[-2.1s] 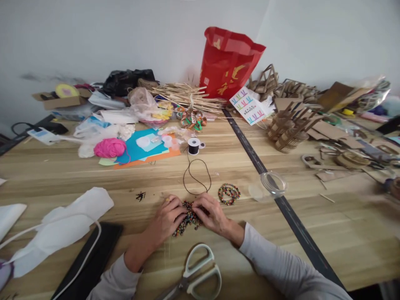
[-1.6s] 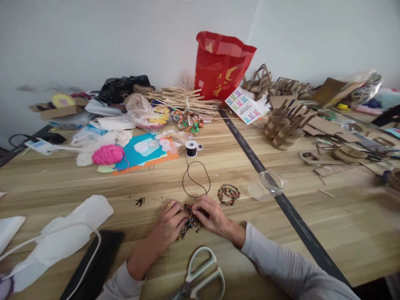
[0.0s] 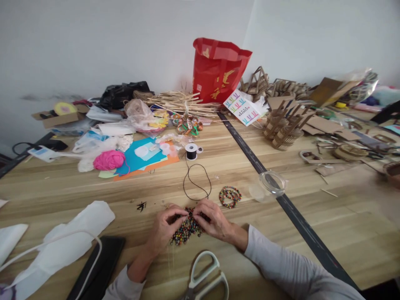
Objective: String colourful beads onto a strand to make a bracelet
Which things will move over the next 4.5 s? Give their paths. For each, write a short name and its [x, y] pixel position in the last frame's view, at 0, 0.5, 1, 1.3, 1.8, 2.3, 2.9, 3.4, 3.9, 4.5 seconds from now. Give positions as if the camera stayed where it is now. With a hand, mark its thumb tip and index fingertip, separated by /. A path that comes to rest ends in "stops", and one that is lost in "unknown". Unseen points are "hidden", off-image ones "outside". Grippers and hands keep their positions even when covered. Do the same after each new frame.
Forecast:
left hand: [186, 216]/[188, 216] [188, 217]/[188, 219] [188, 218]/[189, 219] [188, 219]/[188, 220] stops

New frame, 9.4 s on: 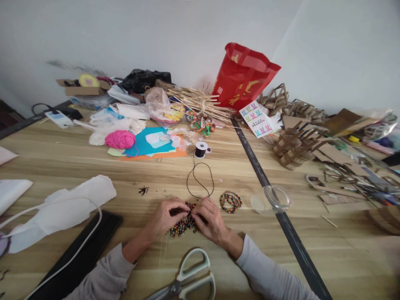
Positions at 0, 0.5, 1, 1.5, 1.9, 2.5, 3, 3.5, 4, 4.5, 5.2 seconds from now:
left hand: [186, 212]/[190, 213] [186, 212]/[188, 215] [186, 213]/[189, 215] [187, 212]/[190, 215] [187, 213]/[190, 215] [187, 213]/[190, 215] [188, 213]/[190, 216] [187, 213]/[189, 216] [188, 214]/[190, 216] [189, 216]/[191, 215] [187, 209]/[185, 200]
right hand: [194, 214]/[192, 217] [194, 214]/[192, 217] [193, 215]/[191, 218] [193, 215]/[191, 218] [193, 215]/[191, 218] [193, 215]/[191, 218] [193, 215]/[191, 218] [193, 216]/[192, 218] [191, 219]/[191, 220] [190, 220]/[190, 217] [202, 210]/[199, 210]

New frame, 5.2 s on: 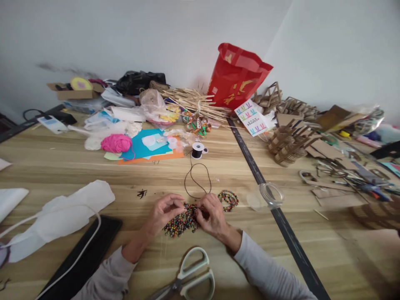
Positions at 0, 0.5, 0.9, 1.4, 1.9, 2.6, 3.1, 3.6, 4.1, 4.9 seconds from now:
thin clear beading strand: [191, 208] [196, 199] [191, 202] [190, 204] [192, 204] [198, 198] [200, 197] [191, 209] stops
left hand: [185, 210]/[183, 201] [189, 207]/[193, 201] [188, 203]/[193, 198] [184, 206]/[190, 203] [183, 207]/[185, 211] [185, 209]/[186, 215] [183, 204]/[184, 205] [186, 209]/[186, 208] stops
right hand: [200, 210]/[198, 210] [202, 203]/[200, 200] [192, 207]/[192, 208] [192, 207]/[190, 211] [194, 205]/[193, 208] [199, 198]/[199, 202] [201, 195]/[202, 199] [194, 211]/[193, 215] stops

